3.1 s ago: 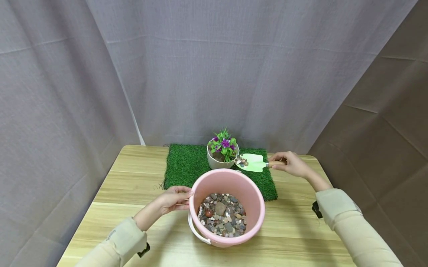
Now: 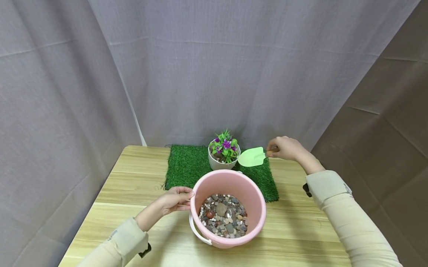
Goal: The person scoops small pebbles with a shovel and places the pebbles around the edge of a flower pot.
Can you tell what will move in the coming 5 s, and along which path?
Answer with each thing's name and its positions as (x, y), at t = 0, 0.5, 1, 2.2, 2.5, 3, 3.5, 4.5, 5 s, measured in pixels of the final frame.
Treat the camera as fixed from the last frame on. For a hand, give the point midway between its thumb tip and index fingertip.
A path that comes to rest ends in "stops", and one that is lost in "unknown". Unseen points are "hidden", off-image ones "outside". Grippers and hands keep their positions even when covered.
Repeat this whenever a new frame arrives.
small green shovel with wooden handle: (257, 156) (253, 159) (236, 189) (222, 218) (222, 214) (225, 206) (229, 193) (256, 164) (258, 154)
right hand: (274, 154) (274, 157) (258, 183) (236, 211) (239, 206) (244, 198) (251, 188) (276, 163) (276, 156)

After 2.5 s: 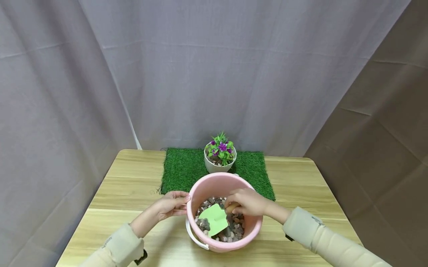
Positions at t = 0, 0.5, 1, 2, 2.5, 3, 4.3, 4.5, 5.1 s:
small green shovel with wooden handle: (219, 217) (221, 209) (226, 196) (252, 166) (254, 156) (242, 150) (249, 138) (245, 138) (229, 187)
right hand: (236, 209) (241, 201) (247, 190) (272, 165) (272, 157) (257, 151) (267, 141) (264, 142) (248, 182)

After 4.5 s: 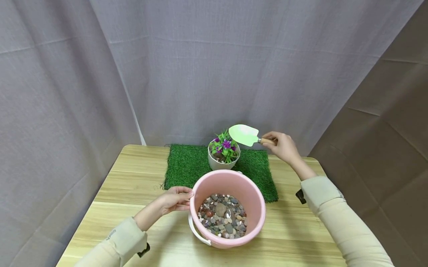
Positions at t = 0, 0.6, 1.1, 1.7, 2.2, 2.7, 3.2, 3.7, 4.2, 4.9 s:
small green shovel with wooden handle: (249, 136) (232, 185) (230, 207) (227, 217) (226, 218) (221, 220) (222, 212) (224, 203) (232, 193) (236, 185)
right hand: (269, 141) (252, 180) (245, 200) (242, 208) (243, 208) (237, 210) (240, 203) (244, 196) (251, 188) (257, 182)

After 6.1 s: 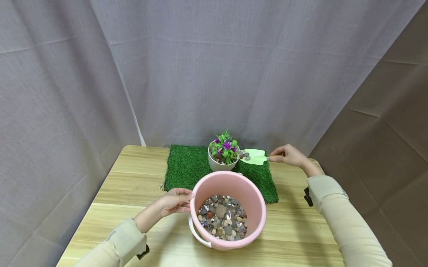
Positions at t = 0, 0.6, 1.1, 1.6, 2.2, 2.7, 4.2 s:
small green shovel with wooden handle: (259, 157) (254, 154) (245, 150) (239, 143) (238, 142) (247, 143) (235, 181)
right hand: (276, 158) (270, 156) (259, 150) (253, 144) (255, 142) (264, 143) (255, 179)

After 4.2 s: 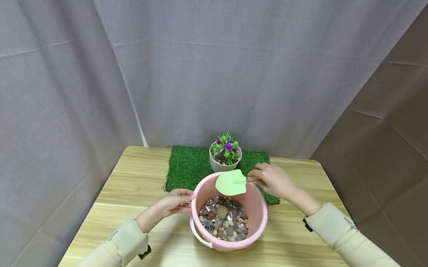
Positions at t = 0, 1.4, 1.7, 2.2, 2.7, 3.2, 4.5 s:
small green shovel with wooden handle: (236, 182) (221, 213) (223, 207) (226, 199) (231, 192) (236, 181) (248, 167)
right hand: (256, 180) (238, 204) (242, 199) (245, 191) (250, 186) (256, 179) (265, 168)

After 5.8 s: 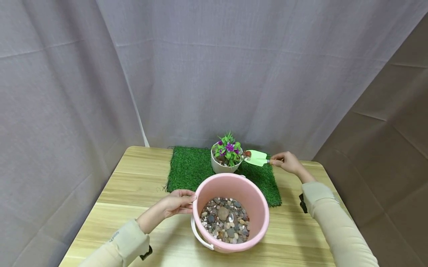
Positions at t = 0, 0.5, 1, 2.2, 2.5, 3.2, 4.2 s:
small green shovel with wooden handle: (261, 159) (255, 154) (244, 146) (261, 147) (271, 147) (246, 194) (222, 212)
right hand: (277, 161) (270, 156) (257, 147) (278, 148) (286, 149) (267, 189) (241, 207)

